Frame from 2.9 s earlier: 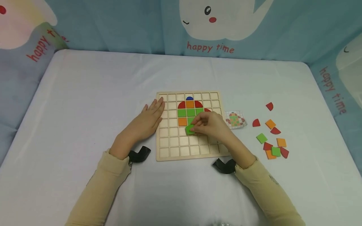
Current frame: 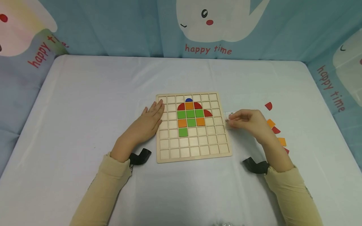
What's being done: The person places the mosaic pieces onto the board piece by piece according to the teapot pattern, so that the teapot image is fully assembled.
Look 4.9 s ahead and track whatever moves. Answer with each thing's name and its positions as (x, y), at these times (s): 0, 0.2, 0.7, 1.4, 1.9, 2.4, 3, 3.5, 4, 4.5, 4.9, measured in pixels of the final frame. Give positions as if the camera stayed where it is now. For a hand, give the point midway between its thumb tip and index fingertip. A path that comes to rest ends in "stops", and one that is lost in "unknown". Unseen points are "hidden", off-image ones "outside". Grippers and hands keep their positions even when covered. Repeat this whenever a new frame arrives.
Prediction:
right hand: (226, 122) (234, 121) (251, 118) (265, 117) (272, 117) (272, 120) (267, 123) (266, 124) (267, 124) (271, 118) (271, 117)

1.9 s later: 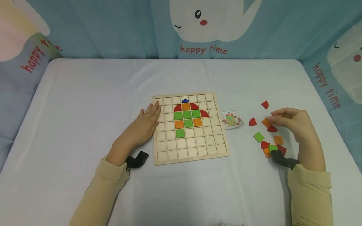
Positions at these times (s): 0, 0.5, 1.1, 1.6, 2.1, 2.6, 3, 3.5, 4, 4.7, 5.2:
orange square tile: (266, 122) (266, 122) (266, 122) (265, 122) (265, 122) (268, 118) (266, 116) (261, 116) (253, 118) (243, 120) (230, 121)
right hand: (268, 116) (269, 119) (264, 121) (263, 123) (264, 123) (267, 117) (267, 116) (262, 115) (254, 117) (244, 121) (228, 122)

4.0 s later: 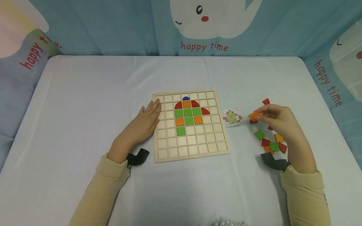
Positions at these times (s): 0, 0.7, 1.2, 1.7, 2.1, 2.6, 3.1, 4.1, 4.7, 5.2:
orange square tile: (255, 116) (244, 118) (231, 119) (219, 119) (208, 120) (198, 122) (194, 127) (192, 130) stops
right hand: (255, 115) (245, 119) (229, 119) (216, 120) (205, 121) (195, 122) (192, 126) (190, 128) stops

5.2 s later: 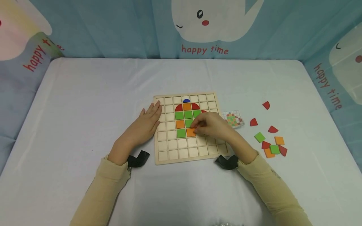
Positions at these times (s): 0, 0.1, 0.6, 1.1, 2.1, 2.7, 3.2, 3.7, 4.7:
right hand: (190, 130) (190, 130) (211, 125) (247, 126) (260, 132) (259, 136) (257, 137) (256, 137) (256, 141)

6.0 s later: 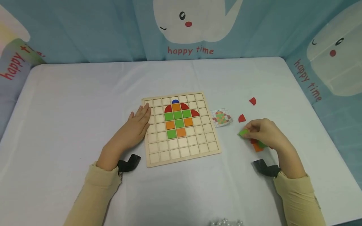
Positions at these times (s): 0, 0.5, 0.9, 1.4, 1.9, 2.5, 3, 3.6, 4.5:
green square tile: (244, 133) (229, 135) (216, 134) (196, 130) (194, 131) (193, 131) stops
right hand: (242, 136) (228, 136) (213, 134) (195, 130) (193, 130) (192, 130) (191, 130) (194, 128) (238, 117)

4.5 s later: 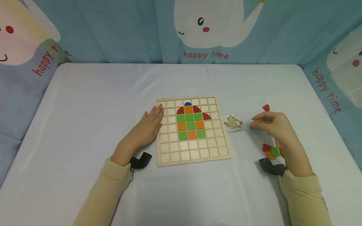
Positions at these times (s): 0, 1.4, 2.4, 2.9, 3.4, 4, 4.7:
red quarter-circle tile: (253, 127) (254, 124) (253, 123) (254, 124) (257, 122) (256, 116) (250, 115)
right hand: (249, 123) (251, 126) (250, 126) (249, 125) (255, 122) (256, 117) (250, 114)

